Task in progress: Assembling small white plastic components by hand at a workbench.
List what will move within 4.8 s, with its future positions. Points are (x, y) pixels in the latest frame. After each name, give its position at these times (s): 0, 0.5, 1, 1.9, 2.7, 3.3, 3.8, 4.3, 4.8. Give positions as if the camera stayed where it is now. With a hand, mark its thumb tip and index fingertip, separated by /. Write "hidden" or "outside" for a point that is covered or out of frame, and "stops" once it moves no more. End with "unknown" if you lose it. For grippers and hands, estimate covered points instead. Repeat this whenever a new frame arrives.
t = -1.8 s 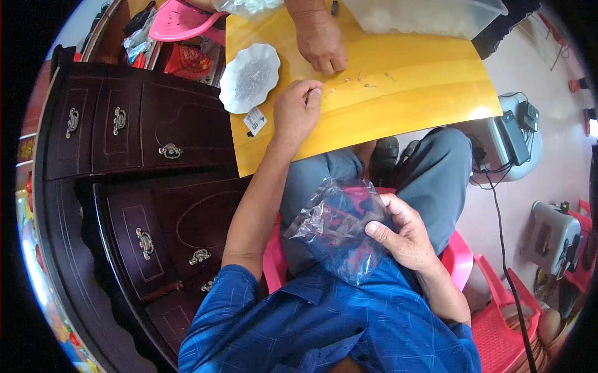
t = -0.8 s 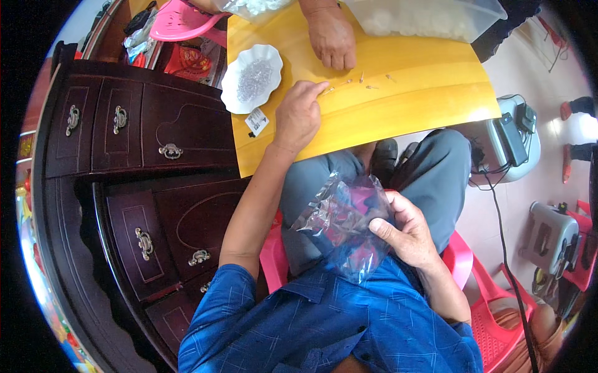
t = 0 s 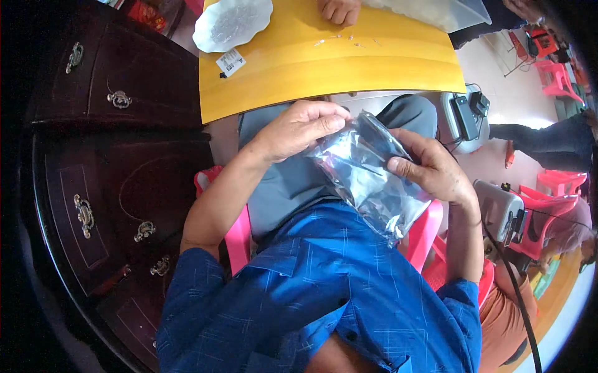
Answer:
translucent silver plastic bag: (372, 175) (371, 184) (377, 196) (428, 98) (427, 102) (406, 79) (387, 75) (168, 119) (213, 164)
left hand: (343, 119)/(354, 122) (327, 177)/(353, 168) (327, 198)/(341, 191) (383, 152)/(383, 147) (378, 119)/(384, 133) (368, 119)/(372, 116) (342, 108)/(348, 102) (156, 137)/(158, 136) (206, 171)/(206, 170)
right hand: (390, 165)/(381, 138) (391, 171)/(379, 145) (387, 182)/(373, 160) (390, 166)/(381, 146) (403, 145)/(390, 148) (385, 126)/(374, 128) (370, 132)/(365, 136) outside outside

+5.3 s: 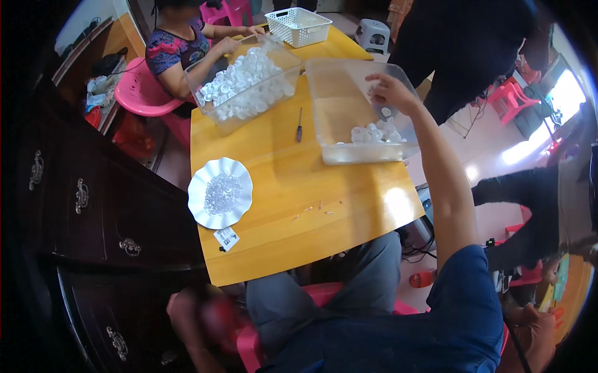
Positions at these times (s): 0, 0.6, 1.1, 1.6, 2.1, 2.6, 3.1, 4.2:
small round white plastic component: (376, 92) (381, 162) (392, 176) (388, 176) (368, 163) (366, 164) (366, 161) (379, 154)
left hand: (184, 297)/(186, 298) (346, 194)/(342, 189) (390, 175)/(391, 170) (383, 168)/(384, 167) (358, 154)/(357, 155) (371, 168)/(370, 163) (371, 161)/(367, 155) (385, 154)/(384, 147)
right hand: (370, 87)/(366, 82) (387, 172)/(383, 150) (391, 186)/(397, 175) (390, 184)/(388, 162) (366, 170)/(371, 154) (359, 169)/(370, 156) (359, 167)/(369, 154) (371, 157)/(380, 145)

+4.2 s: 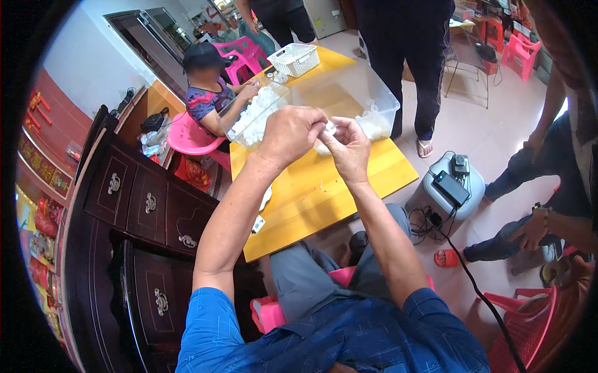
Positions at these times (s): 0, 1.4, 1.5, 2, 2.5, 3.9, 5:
small round white plastic component: (330, 128) (309, 125) (309, 126) (316, 121) (327, 121) (339, 120) (334, 122)
left hand: (320, 124)/(321, 120) (306, 92)/(309, 92) (307, 93)/(310, 93) (311, 94)/(313, 92) (314, 118)/(316, 115) (329, 115)/(330, 110) (325, 117)/(326, 114)
right hand: (321, 131)/(331, 121) (302, 134)/(316, 96) (303, 135)/(316, 97) (309, 128)/(326, 95) (319, 126)/(330, 110) (331, 125)/(338, 111) (325, 127)/(333, 115)

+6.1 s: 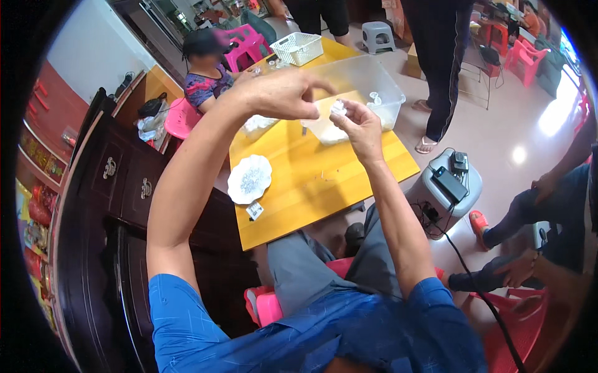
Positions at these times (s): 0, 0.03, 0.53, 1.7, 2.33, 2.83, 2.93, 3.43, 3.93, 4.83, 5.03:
small round white plastic component: (338, 108) (337, 109) (336, 110) (339, 108) (340, 104) (345, 98) (346, 97) (352, 90) (358, 91) (373, 69) (373, 65)
left hand: (305, 136)/(316, 124) (306, 132)/(317, 119) (303, 157)/(302, 153) (327, 97)/(331, 93) (327, 102)/(329, 99) (349, 88)/(352, 86) (352, 85)/(352, 82) (347, 82)/(351, 82) (354, 69)/(355, 72) (357, 102)/(356, 98) (357, 100)/(355, 96)
right hand: (332, 117)/(336, 104) (331, 116)/(336, 103) (330, 120)/(334, 105) (333, 119)/(338, 104) (334, 116)/(341, 105) (341, 102)/(346, 90) (342, 97)/(347, 88) (344, 101)/(350, 88) (350, 97)/(356, 89) (360, 79)/(361, 67) (357, 80)/(360, 63)

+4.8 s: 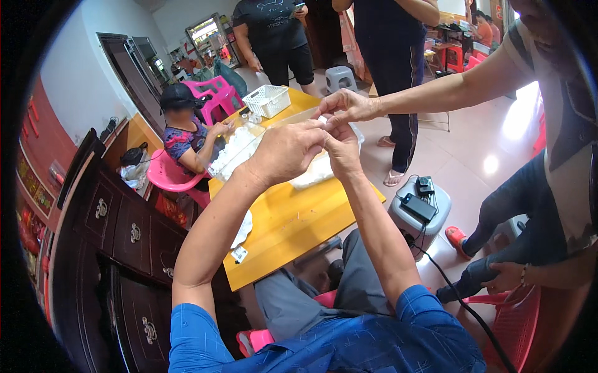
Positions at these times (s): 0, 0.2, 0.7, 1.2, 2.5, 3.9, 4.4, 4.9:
small round white plastic component: (323, 121) (323, 118) (326, 115) (326, 114) (425, 152) stops
left hand: (319, 148)/(317, 144) (318, 146)/(316, 142) (317, 145)/(316, 141) (318, 145)/(317, 141) (359, 103)/(358, 102) (398, 126)/(391, 131) (399, 140)/(391, 138) (390, 133)/(384, 137)
right hand: (320, 127)/(321, 116) (318, 128)/(320, 113) (318, 124)/(320, 112) (319, 121)/(321, 110) (333, 191)/(336, 188) (371, 159)/(363, 160) (333, 187)/(327, 190) (333, 184)/(325, 187)

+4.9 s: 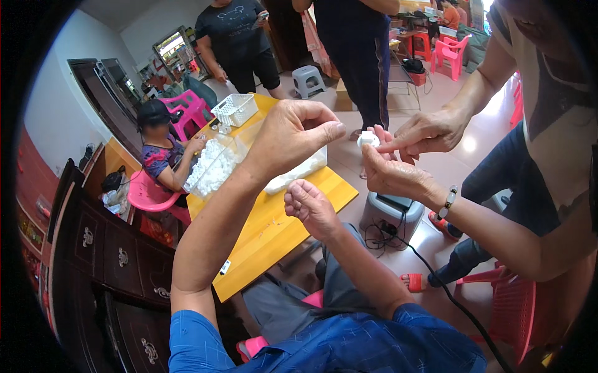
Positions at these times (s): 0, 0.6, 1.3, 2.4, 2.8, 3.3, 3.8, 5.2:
left hand: (340, 127)/(337, 131) (361, 125)/(359, 126) (353, 117)/(349, 121) (262, 241)/(259, 236) (264, 241)/(259, 235) (268, 236)/(266, 234) (267, 236)/(266, 233) (269, 235)/(267, 228)
right hand: (298, 185)/(290, 188) (307, 174)/(300, 178) (302, 172)/(296, 179) (272, 158)/(271, 155) (291, 151)/(292, 146) (300, 164)/(307, 157) (307, 167)/(308, 161) (299, 198)/(294, 190)

